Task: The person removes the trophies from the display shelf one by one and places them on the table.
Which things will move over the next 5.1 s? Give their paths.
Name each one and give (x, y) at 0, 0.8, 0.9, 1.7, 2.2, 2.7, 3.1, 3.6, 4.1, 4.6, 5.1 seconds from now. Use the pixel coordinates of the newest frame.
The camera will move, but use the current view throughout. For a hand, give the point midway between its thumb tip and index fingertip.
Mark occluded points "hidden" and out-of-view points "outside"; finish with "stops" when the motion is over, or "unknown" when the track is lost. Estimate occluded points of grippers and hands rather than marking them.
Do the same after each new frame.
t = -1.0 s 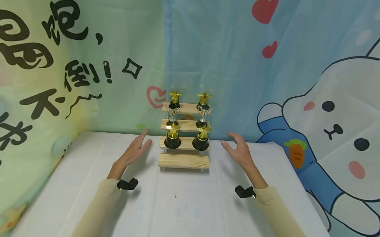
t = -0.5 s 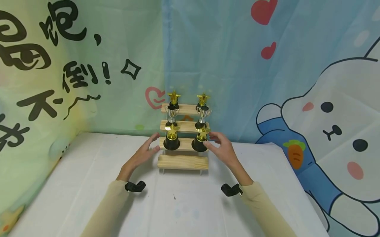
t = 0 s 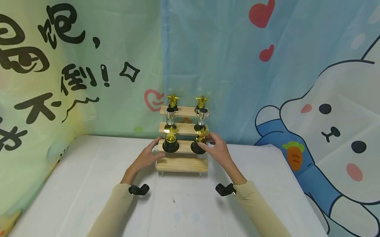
gold star trophy with black base: (200, 142) (200, 142) (200, 142) (200, 142) (201, 142) (202, 143) (202, 146) (202, 149) (202, 153) (203, 159) (206, 165)
right hand: (208, 139) (206, 140) (206, 141) (206, 141) (207, 141) (208, 142) (208, 145) (208, 148) (209, 152) (209, 157) (213, 163)

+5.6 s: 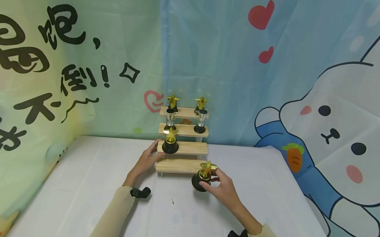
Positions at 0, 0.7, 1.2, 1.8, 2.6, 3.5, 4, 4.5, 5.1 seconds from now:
gold star trophy with black base: (203, 177) (201, 186) (202, 189) (201, 190) (199, 191) stops
right hand: (210, 173) (208, 181) (207, 184) (206, 186) (205, 187) (205, 188) (216, 171) (200, 143) (184, 135)

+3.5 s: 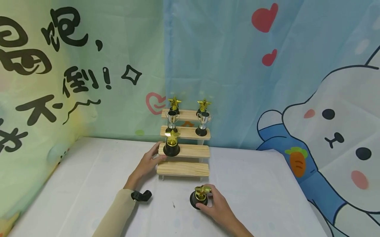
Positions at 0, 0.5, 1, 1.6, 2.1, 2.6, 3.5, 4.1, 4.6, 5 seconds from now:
gold star trophy with black base: (172, 144) (172, 144) (172, 144) (172, 144) (172, 144) (172, 145) (175, 142) (184, 158) (191, 178) (199, 196)
right hand: (206, 192) (217, 174) (202, 145) (185, 137) (179, 139) (179, 140) (183, 137) (193, 155) (199, 172) (206, 189)

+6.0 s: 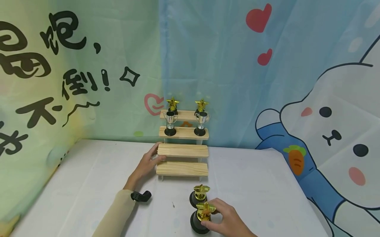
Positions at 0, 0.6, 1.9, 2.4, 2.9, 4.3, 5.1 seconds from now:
silver cup trophy with black base: (201, 124) (201, 124) (201, 124) (201, 124) (201, 124) (202, 126) (204, 141)
right hand: (209, 211) (208, 218) (228, 154) (217, 123) (208, 123) (208, 127) (210, 143)

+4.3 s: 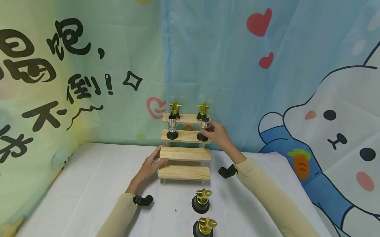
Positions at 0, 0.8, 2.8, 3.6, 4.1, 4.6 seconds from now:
silver cup trophy with black base: (204, 129) (206, 144) hidden hidden hidden hidden
right hand: (210, 130) (212, 146) outside unknown

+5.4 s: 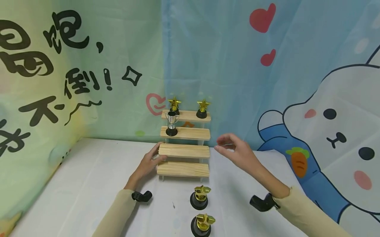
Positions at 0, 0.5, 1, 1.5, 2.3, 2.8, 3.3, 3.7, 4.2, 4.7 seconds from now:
silver cup trophy with black base: (172, 123) (172, 123) (172, 123) (172, 124) (171, 125) (174, 123) (184, 124) (186, 147) (205, 162) (227, 178)
right hand: (222, 144) (200, 124) (188, 122) (181, 126) (178, 129) (180, 126) (191, 130) (193, 152) (211, 165) (229, 179)

